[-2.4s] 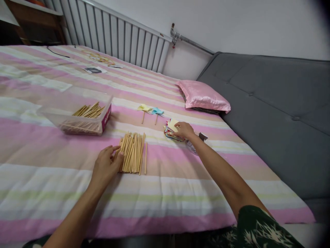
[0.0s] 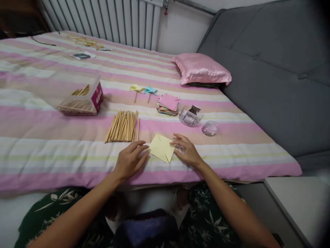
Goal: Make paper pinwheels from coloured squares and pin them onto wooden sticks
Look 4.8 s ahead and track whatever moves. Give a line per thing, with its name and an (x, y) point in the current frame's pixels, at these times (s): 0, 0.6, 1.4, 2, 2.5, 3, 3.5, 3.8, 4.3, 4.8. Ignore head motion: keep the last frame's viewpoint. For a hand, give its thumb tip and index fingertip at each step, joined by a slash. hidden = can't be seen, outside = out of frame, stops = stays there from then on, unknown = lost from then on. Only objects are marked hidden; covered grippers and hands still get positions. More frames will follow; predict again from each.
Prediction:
yellow paper square: (162, 148) (165, 146) (176, 129) (157, 150) (156, 154) (152, 154) (152, 155) stops
left hand: (146, 154)/(149, 147) (160, 163)/(165, 150) (148, 145)/(152, 140) (142, 137)/(151, 139) (154, 151)/(157, 146) (152, 148)/(155, 147) (153, 149)/(155, 148) (154, 151)/(156, 151) (156, 153)/(156, 155) (157, 153)/(156, 158)
right hand: (176, 151)/(170, 144) (174, 154)/(169, 151) (181, 151)/(175, 146) (171, 154)/(164, 155) (171, 156)/(164, 154) (167, 155)/(168, 149) (165, 161)/(159, 157) (162, 163)/(159, 162) (160, 159)/(160, 161) (159, 158)/(160, 161)

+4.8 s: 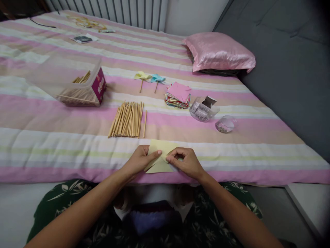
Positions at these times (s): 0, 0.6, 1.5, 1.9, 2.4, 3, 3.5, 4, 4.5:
yellow paper square: (161, 156) (161, 156) (164, 152) (170, 147) stops
left hand: (164, 152)/(164, 157) (165, 158)/(165, 155) (165, 153)/(164, 147) (161, 152)/(156, 143) (166, 159)/(170, 144) (168, 161)/(168, 141) (167, 161)/(166, 140) (157, 148)/(155, 140) (155, 144)/(151, 136)
right hand: (167, 158)/(167, 160) (166, 158)/(167, 160) (170, 154)/(171, 157) (175, 148)/(181, 150) (175, 148)/(177, 133) (168, 158)/(168, 138) (174, 159)/(175, 136) (188, 156)/(180, 144) (183, 149)/(176, 146)

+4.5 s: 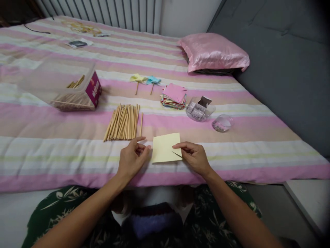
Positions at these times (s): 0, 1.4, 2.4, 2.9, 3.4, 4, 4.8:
yellow paper square: (167, 148) (157, 159) (157, 159) (157, 155) (162, 158) (164, 164) (155, 154)
left hand: (150, 147)/(147, 139) (158, 152)/(157, 159) (161, 160)/(161, 155) (160, 154)/(158, 151) (163, 160)/(164, 155) (165, 165)/(163, 164) (155, 152)/(156, 150)
right hand: (180, 150)/(173, 148) (163, 162)/(166, 163) (162, 160)/(166, 162) (162, 158)/(168, 145) (166, 157)/(164, 154) (166, 162)/(163, 159) (176, 155)/(177, 144)

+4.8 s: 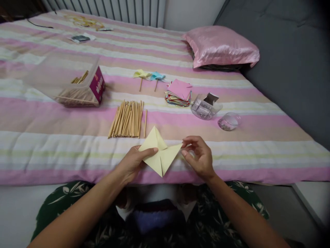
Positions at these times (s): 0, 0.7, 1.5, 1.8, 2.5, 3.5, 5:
yellow paper square: (160, 152) (158, 151) (160, 152) (161, 152) (163, 154) (163, 153) (165, 159)
left hand: (160, 150)/(160, 147) (157, 148)/(159, 145) (162, 151)/(160, 150) (164, 153)/(161, 153) (168, 156)/(165, 156) (166, 154)/(166, 154) (165, 156)/(165, 152)
right hand: (182, 153)/(183, 141) (173, 168)/(167, 164) (168, 159)/(169, 159) (168, 157)/(170, 158) (169, 157)/(173, 161) (169, 159)/(174, 157) (172, 155)/(175, 134)

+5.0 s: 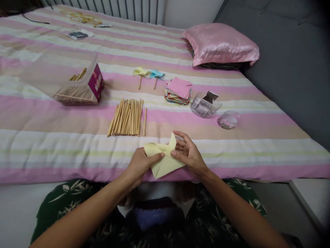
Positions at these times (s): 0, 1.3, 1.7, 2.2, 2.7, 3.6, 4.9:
yellow paper square: (165, 156) (159, 148) (162, 148) (164, 149) (164, 149) (166, 155) (160, 151)
left hand: (165, 154)/(165, 150) (159, 147)/(159, 145) (163, 149)/(162, 146) (166, 152)/(164, 149) (165, 152)/(164, 150) (168, 155)/(168, 153) (160, 149)/(159, 150)
right hand: (172, 152)/(175, 132) (164, 160)/(164, 160) (168, 154)/(167, 156) (169, 154)/(170, 156) (168, 155)/(170, 157) (170, 153)/(177, 138) (178, 148)/(183, 132)

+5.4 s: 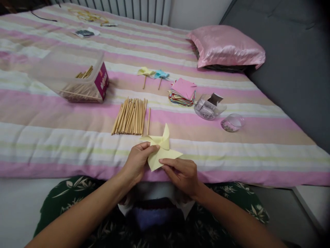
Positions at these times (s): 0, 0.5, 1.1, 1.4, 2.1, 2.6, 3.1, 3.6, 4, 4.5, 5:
yellow paper square: (162, 149) (164, 146) (168, 146) (169, 147) (165, 148) (167, 155) (168, 155) (168, 155) (168, 155) (169, 155) (167, 150)
left hand: (161, 146)/(160, 147) (165, 148)/(162, 152) (168, 150)/(164, 156) (169, 152)/(164, 159) (166, 149)/(162, 153) (166, 156)/(165, 157) (166, 156)/(167, 156) (166, 157)/(166, 157) (167, 157)/(167, 157) (166, 157)/(164, 159) (166, 151)/(160, 156)
right hand: (165, 167)/(159, 162) (168, 158)/(168, 158) (170, 155)/(172, 160) (171, 154)/(172, 159) (173, 154)/(177, 155) (176, 155)/(176, 135) (175, 153)/(175, 142) (174, 157)/(175, 157) (174, 155)/(175, 156) (174, 154)/(175, 154) (170, 162)/(174, 154)

